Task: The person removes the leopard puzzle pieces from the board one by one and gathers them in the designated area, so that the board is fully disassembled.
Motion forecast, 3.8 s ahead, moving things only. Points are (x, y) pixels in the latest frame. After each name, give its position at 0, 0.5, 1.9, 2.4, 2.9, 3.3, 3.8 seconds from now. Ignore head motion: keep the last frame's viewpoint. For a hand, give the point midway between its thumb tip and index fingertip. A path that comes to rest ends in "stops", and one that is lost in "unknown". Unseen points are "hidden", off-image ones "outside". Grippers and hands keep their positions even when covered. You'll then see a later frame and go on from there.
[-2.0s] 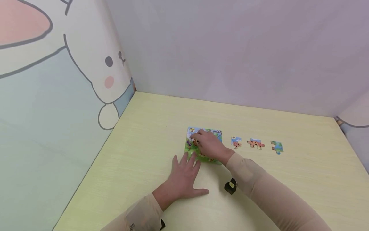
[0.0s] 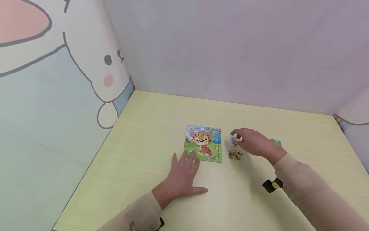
right hand: (235, 141) (210, 141) (201, 141) (200, 141) (202, 140) (202, 135) (205, 133)

